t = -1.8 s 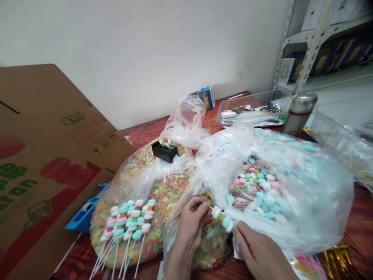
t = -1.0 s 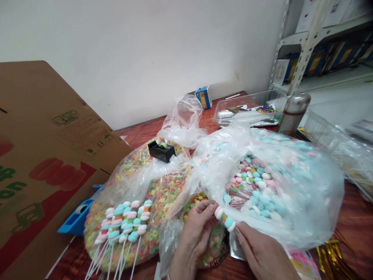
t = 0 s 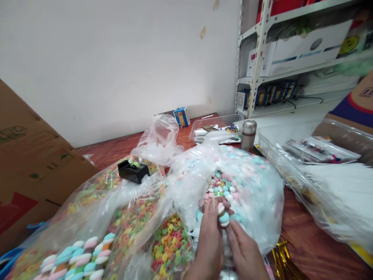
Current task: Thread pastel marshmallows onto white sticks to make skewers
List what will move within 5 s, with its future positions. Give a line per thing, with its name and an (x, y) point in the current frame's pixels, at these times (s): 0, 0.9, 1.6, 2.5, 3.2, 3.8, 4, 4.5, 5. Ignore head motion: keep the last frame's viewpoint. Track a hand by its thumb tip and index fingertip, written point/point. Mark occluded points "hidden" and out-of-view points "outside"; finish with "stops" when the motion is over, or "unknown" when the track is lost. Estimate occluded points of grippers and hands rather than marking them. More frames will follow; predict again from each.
pink and blue marshmallow skewer: (223, 215) (235, 218) (234, 215) (215, 219) (162, 238) (76, 269) (65, 270) stops
blue and white marshmallow skewer: hidden hidden hidden hidden hidden hidden hidden (213, 249) (252, 229)
left hand: (213, 201)/(220, 198) (223, 194)/(219, 188) (227, 203)/(223, 195) unknown
right hand: (228, 226)/(220, 222) (244, 233)/(243, 249) (242, 226)/(237, 243) (226, 245)/(220, 247) outside (219, 239)/(220, 248) (220, 244)/(218, 245) (223, 255)/(219, 249) (247, 212)/(239, 207)

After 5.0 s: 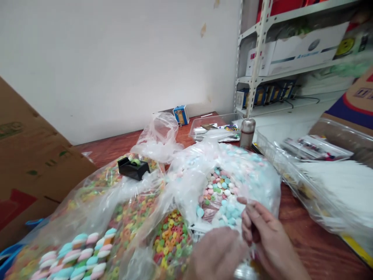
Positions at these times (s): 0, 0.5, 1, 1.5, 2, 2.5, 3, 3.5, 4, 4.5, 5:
blue and white marshmallow skewer: (251, 222) (247, 197) (246, 197) (246, 196) (246, 197) (227, 225) (228, 233) (221, 239) (207, 236) (197, 247) (200, 246)
left hand: (230, 240)/(237, 229) (226, 193)/(229, 192) (221, 184)/(223, 179) (228, 181)/(232, 179) (229, 187)/(228, 184) (223, 214)/(216, 202) (222, 222)/(220, 211) (216, 247)/(219, 228) (169, 228)/(175, 227) (182, 223)/(181, 218) (189, 227)/(187, 225)
right hand: (246, 205)/(238, 201) (249, 199)/(242, 202) (250, 199)/(248, 209) (247, 198)/(246, 209) (250, 202)/(243, 202) (241, 256)/(229, 234) (235, 253)/(223, 240) (223, 246)/(224, 256) (212, 250)/(214, 261) (204, 260)/(206, 277) (206, 256)/(208, 275)

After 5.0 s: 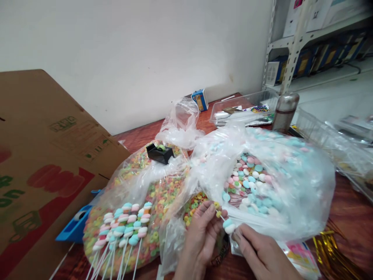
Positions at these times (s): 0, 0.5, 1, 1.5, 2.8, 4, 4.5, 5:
blue and white marshmallow skewer: (228, 226) (234, 224) (236, 208) (268, 181) (271, 179) hidden (253, 225) (236, 219)
left hand: (217, 207)/(214, 205) (221, 209)/(217, 208) (233, 202)/(232, 200) (246, 180)/(252, 178) (245, 185)/(246, 183) (241, 206)/(236, 198) (244, 216)/(245, 206) (193, 213)/(201, 206)
right hand: (236, 235)/(237, 251) (240, 235)/(243, 252) (251, 227)/(248, 231) (271, 190)/(267, 199) (272, 187)/(268, 193) unknown

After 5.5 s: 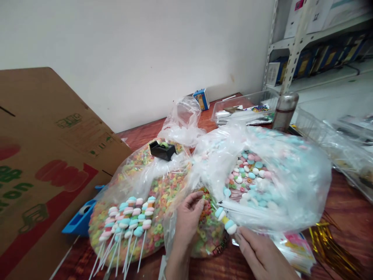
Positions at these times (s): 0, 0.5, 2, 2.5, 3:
blue and white marshmallow skewer: (226, 221) (229, 221) (253, 197) (267, 175) (264, 178)
left hand: (204, 199)/(203, 194) (217, 205)/(213, 197) unknown
right hand: (237, 237)/(238, 252) (240, 239)/(237, 251) (257, 206)/(248, 208) (269, 183)/(262, 190) (264, 186)/(262, 193)

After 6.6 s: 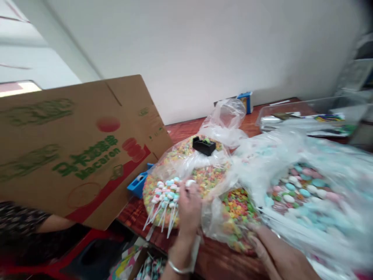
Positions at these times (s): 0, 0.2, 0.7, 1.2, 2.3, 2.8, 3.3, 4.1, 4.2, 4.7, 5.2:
blue and white marshmallow skewer: (190, 189) (182, 183) stops
white stick: hidden hidden hidden hidden (341, 227) (284, 182) (324, 195) hidden hidden hidden (323, 210)
pink and white marshmallow: hidden hidden hidden hidden hidden hidden (299, 189) (270, 172) (271, 173) (274, 180) (284, 191)
plastic bag of pastel marshmallows: (306, 193) (306, 193) (306, 193) (306, 193) (306, 193) (306, 193) (306, 193) (298, 178) (298, 178) (306, 178) (322, 174)
left hand: (193, 185)/(194, 181) (186, 177)/(182, 175) (224, 193)/(224, 183) (285, 225)/(289, 243) (343, 258)/(357, 249) (276, 185)/(282, 186) (295, 184)/(296, 185) (273, 168)/(252, 162) (274, 169)/(252, 162) (278, 180)/(271, 176) (291, 193)/(281, 186)

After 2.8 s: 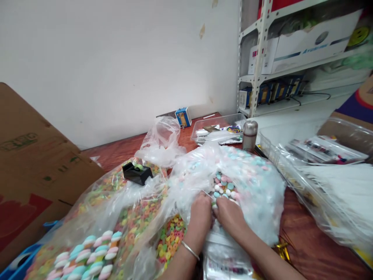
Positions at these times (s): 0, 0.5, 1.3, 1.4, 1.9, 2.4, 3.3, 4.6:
white stick: (214, 200) (233, 212) hidden hidden hidden (236, 225) (224, 236) (197, 270)
pink and white marshmallow: hidden (218, 212) (202, 195) (202, 196) (202, 208) (209, 219) (216, 226) (200, 277)
plastic bag of pastel marshmallows: (228, 196) (228, 196) (223, 191) (223, 191) (221, 198) (223, 201) stops
left hand: (209, 205)/(214, 203) (214, 210)/(217, 207) (202, 193)/(189, 186) (202, 193)/(189, 186) (202, 209)/(201, 202) (211, 222)/(208, 211) (220, 232)/(217, 220) (186, 265)/(188, 260)
right hand: (218, 206)/(216, 208) (220, 214)/(221, 217) (209, 168)/(210, 163) (209, 174)/(209, 169) (226, 185)/(214, 173) (245, 251)/(229, 225) (241, 270)/(225, 239) outside

